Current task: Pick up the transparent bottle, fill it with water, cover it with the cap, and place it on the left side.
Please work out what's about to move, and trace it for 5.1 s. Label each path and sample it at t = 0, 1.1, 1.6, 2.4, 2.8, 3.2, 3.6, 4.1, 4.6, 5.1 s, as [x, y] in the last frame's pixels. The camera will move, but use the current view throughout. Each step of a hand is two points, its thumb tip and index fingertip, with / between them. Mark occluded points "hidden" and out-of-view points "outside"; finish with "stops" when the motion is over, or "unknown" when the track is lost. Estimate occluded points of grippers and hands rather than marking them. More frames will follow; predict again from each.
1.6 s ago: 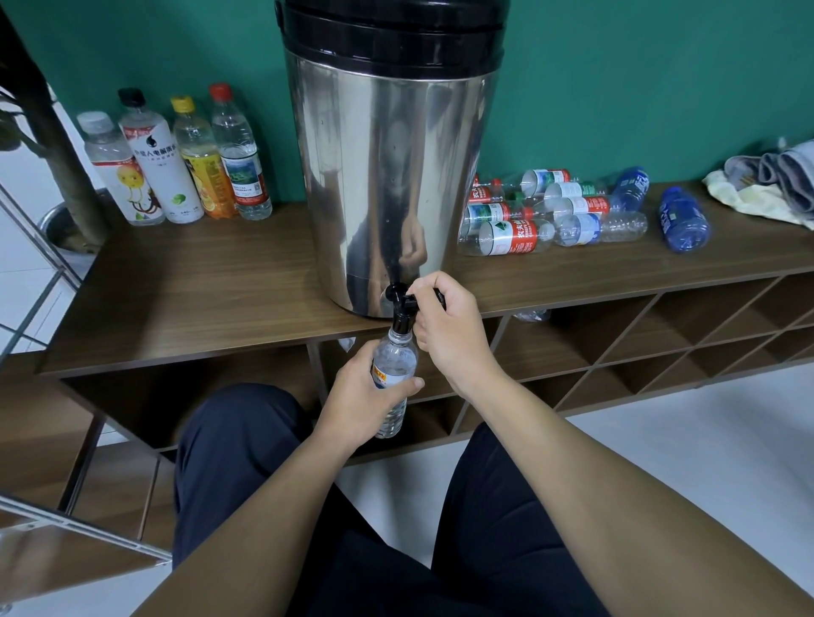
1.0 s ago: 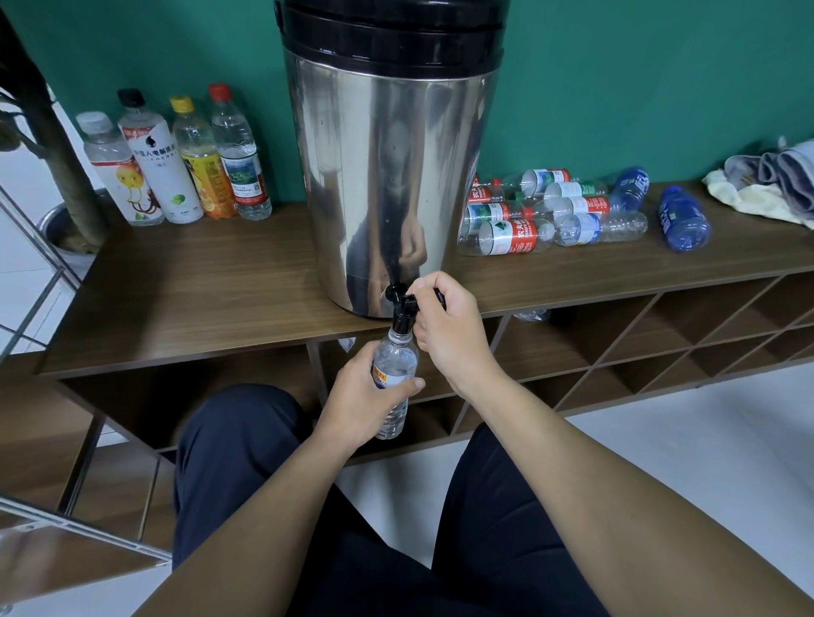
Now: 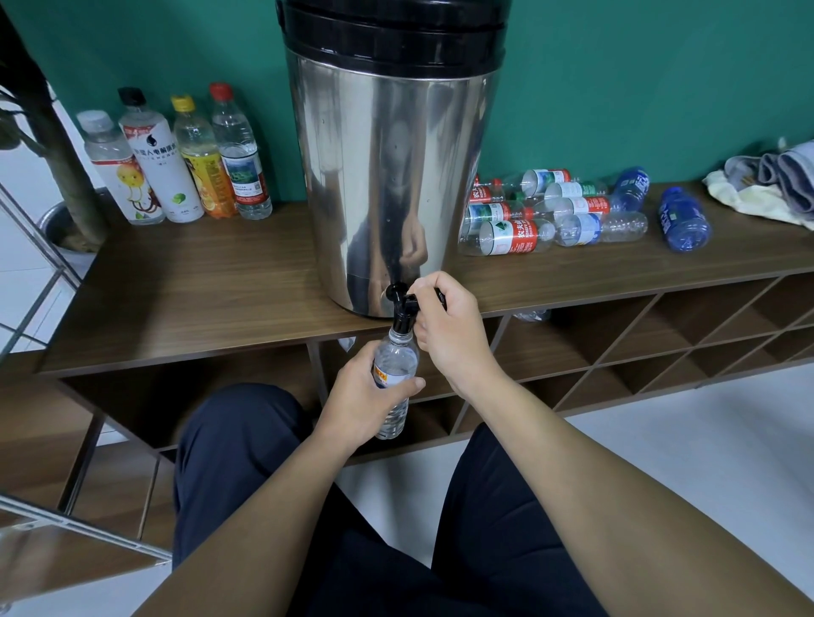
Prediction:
white bottle cap: hidden hidden hidden hidden hidden hidden hidden [456, 297] [459, 298] [465, 315]
black dispenser tap lever: [430, 299] [430, 300] [431, 299] [431, 300] [431, 301] [432, 303] [412, 282] stops
left hand: [422, 383]/[406, 352] [423, 382]/[405, 350] [423, 383]/[404, 351] [423, 382]/[406, 351] [423, 382]/[406, 350] [425, 383]/[405, 349] [423, 382]/[406, 350] [425, 384]/[405, 355] [433, 387]/[414, 353] [435, 395]/[420, 364]
right hand: [418, 283]/[415, 305] [417, 286]/[414, 302] [417, 285]/[415, 303] [417, 288]/[412, 303] [419, 289]/[410, 303] [423, 291]/[412, 302] [407, 283]/[403, 280] [460, 282]/[462, 284] [463, 305]/[460, 284] [465, 317]/[466, 318]

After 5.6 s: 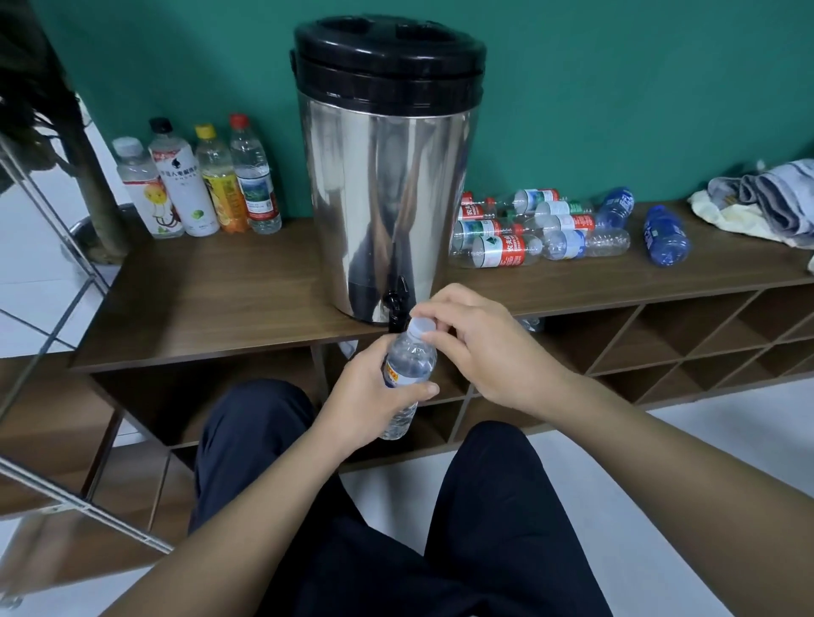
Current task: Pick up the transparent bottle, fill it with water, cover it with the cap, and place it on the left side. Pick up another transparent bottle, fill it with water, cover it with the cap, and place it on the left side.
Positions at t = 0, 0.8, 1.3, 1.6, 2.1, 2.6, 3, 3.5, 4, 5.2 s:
clear plastic bottle with blue label: [404, 380] [296, 323] [242, 296] [220, 268] [203, 251] [208, 264] stops
clear plastic bottle with blue label: [584, 243] [584, 243] [584, 243] [584, 243] [584, 243] [584, 243] [584, 243] [584, 243] [584, 245] [513, 289]
white bottle cap: [421, 327] [276, 250] [205, 219] [173, 192] [169, 181] stops
white bottle cap: [534, 247] [534, 247] [534, 247] [534, 247] [534, 247] [534, 247] [534, 247] [534, 247] hidden [540, 209]
left hand: [435, 388]/[420, 348] [321, 319]/[304, 280] [257, 286]/[235, 255] [231, 251]/[213, 231] [214, 238]/[198, 219] [182, 217]/[141, 177] [341, 206]/[351, 206] [592, 264]/[587, 255] [578, 246]/[569, 220] [555, 227]/[543, 223]
right hand: [428, 332]/[414, 319] [254, 221]/[290, 218] [191, 224]/[220, 231] [164, 199]/[165, 199] [166, 182]/[179, 194] [195, 192]/[195, 190] [383, 205]/[361, 216] [615, 264]/[605, 252] [619, 245]/[641, 226] [566, 233]/[551, 240]

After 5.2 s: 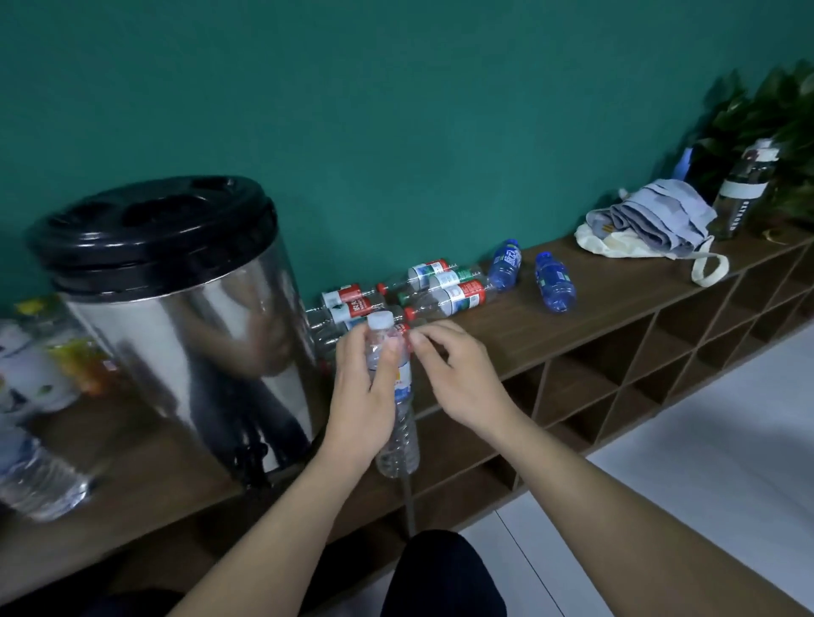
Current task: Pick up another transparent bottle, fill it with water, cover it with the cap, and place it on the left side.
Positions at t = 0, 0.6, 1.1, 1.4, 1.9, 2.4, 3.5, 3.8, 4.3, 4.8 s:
clear plastic bottle with blue label: [392, 397] [299, 463] [283, 496] [287, 512] [304, 554] [314, 555] [307, 522] [305, 521] [300, 526] [293, 524]
white bottle cap: [380, 321] [267, 389] [260, 409] [279, 435] [306, 450] [353, 417] hidden hidden hidden hidden
black dispenser tap lever: [251, 445] [251, 445] [251, 445] [251, 445] [251, 445] [251, 445] [244, 464] [264, 451] [275, 454] [283, 449]
left hand: [394, 340]/[390, 331] [312, 459]/[272, 409] [284, 478]/[280, 452] [299, 504]/[289, 462] [316, 551]/[314, 510] [316, 565]/[300, 524] [307, 535]/[277, 500] [303, 536]/[284, 499] [298, 538]/[280, 498] [298, 535]/[277, 496]
right hand: [416, 336]/[407, 344] [247, 384]/[278, 392] [244, 410]/[257, 419] [255, 422]/[311, 438] [310, 457]/[298, 450] [354, 421]/[350, 411] [237, 444]/[237, 476] [268, 428]/[253, 458] [262, 447]/[257, 470] [261, 446]/[261, 468]

